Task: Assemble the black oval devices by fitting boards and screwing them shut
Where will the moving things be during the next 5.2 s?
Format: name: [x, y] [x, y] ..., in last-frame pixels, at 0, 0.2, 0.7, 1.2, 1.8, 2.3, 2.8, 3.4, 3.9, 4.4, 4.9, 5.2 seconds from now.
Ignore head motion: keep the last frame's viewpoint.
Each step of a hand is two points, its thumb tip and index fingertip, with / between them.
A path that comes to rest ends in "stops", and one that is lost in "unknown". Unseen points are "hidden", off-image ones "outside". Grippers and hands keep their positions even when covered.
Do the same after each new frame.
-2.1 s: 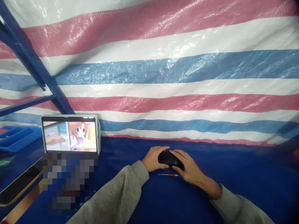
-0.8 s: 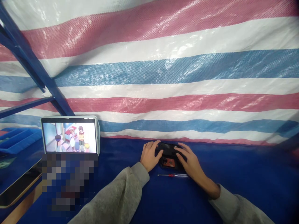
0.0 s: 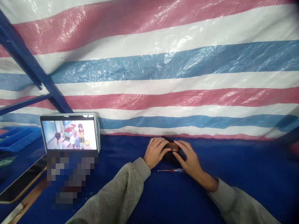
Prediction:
small green and brown circuit board: [172, 147] [172, 147] [173, 147] [173, 146] [172, 147] [172, 147] [173, 147] [173, 148] [172, 147] [171, 149] [170, 155] [170, 156]
left hand: [170, 149]/[170, 143] [170, 149]/[170, 143] [168, 150]/[172, 144] [169, 151]/[171, 140] [169, 151]/[169, 142] [168, 151]/[168, 141] [170, 152]/[170, 142] [170, 152]/[170, 143] [169, 151]/[169, 143] [167, 151]/[168, 145] [167, 156]/[168, 152] [168, 158]/[169, 153]
right hand: [176, 153]/[175, 142] [176, 152]/[174, 142] [177, 151]/[176, 142] [178, 151]/[175, 148] [178, 151]/[178, 142] [177, 152]/[176, 143] [177, 152]/[176, 147] [178, 151]/[176, 149] [176, 152]/[176, 144] [180, 152]/[178, 143] [181, 150]/[178, 146] [181, 150]/[177, 146]

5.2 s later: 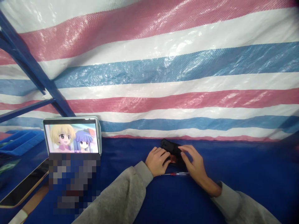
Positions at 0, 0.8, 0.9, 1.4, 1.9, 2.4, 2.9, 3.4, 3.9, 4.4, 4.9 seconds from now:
black oval mouse top shell: [171, 147] [173, 148] [172, 147] [173, 147] [174, 148] [174, 154] [173, 156] [172, 156] [172, 156] [174, 152] [171, 156]
black oval mouse base: [174, 164] [173, 162] [173, 162] [176, 161] [176, 161] [174, 162] [173, 163] [173, 162] [173, 163] [174, 148] [171, 151]
left hand: [170, 161]/[171, 156] [169, 158]/[169, 153] [169, 158]/[169, 152] [169, 156]/[169, 147] [169, 155]/[167, 141] [174, 167]/[170, 140] [171, 166]/[168, 140] [171, 165]/[169, 141] [172, 166]/[169, 142] [169, 153]/[167, 142] [171, 158]/[173, 149]
right hand: [183, 153]/[179, 149] [179, 154]/[176, 147] [180, 153]/[176, 148] [182, 145]/[182, 145] [184, 141]/[183, 145] [177, 159]/[172, 143] [176, 162]/[169, 149] [175, 162]/[169, 150] [176, 161]/[170, 150] [179, 153]/[174, 146] [184, 169]/[185, 165]

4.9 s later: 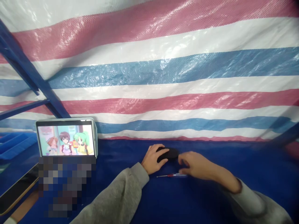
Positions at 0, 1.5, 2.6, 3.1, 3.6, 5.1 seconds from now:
small screwdriver with clear and red handle: [172, 175] [172, 143] [182, 141] [181, 143] [181, 146] [180, 147]
left hand: [168, 160]/[170, 150] [163, 151]/[162, 152] [170, 162]/[171, 150] stops
right hand: [180, 170]/[181, 166] [179, 138]/[180, 142] [181, 135]/[185, 141] [181, 136]/[184, 142] [181, 138]/[181, 142] [176, 141]/[179, 142]

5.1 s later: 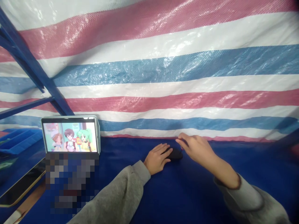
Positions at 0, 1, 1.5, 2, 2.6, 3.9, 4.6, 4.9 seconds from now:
right hand: [178, 140]/[181, 141] [184, 139]/[181, 138] [185, 139]/[183, 140] [186, 138]/[181, 136] [183, 138]/[182, 138] [183, 137]/[182, 137] stops

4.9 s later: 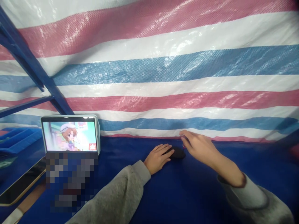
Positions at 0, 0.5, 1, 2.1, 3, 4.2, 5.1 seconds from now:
black oval mouse base: [176, 152] [176, 153] [177, 154] [182, 154] stops
small screwdriver with clear and red handle: [185, 146] [187, 145] [187, 145] [192, 145] stops
right hand: [184, 138]/[181, 135] [183, 137]/[184, 137] [186, 137]/[183, 135] [191, 137]/[187, 134] [186, 140]/[184, 137] [185, 139]/[186, 139] [191, 140]/[184, 135]

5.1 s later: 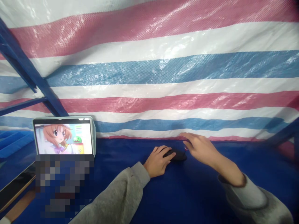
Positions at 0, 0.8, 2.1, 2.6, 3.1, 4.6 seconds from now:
black oval mouse top shell: [177, 159] [176, 160] [169, 155] stops
black oval mouse base: [177, 154] [176, 155] [169, 150] [168, 153] stops
small screwdriver with clear and red handle: [186, 147] [186, 146] [174, 167] [167, 175] stops
left hand: [169, 162]/[177, 155] [169, 162]/[176, 155] [165, 155]/[168, 146] [162, 150]/[165, 148] [163, 153]/[164, 150] [162, 152]/[163, 154]
right hand: [186, 141]/[180, 136] [183, 139]/[181, 135] [182, 165]/[177, 166] [172, 163]/[172, 163] [173, 155]/[170, 149] [173, 155]/[170, 149]

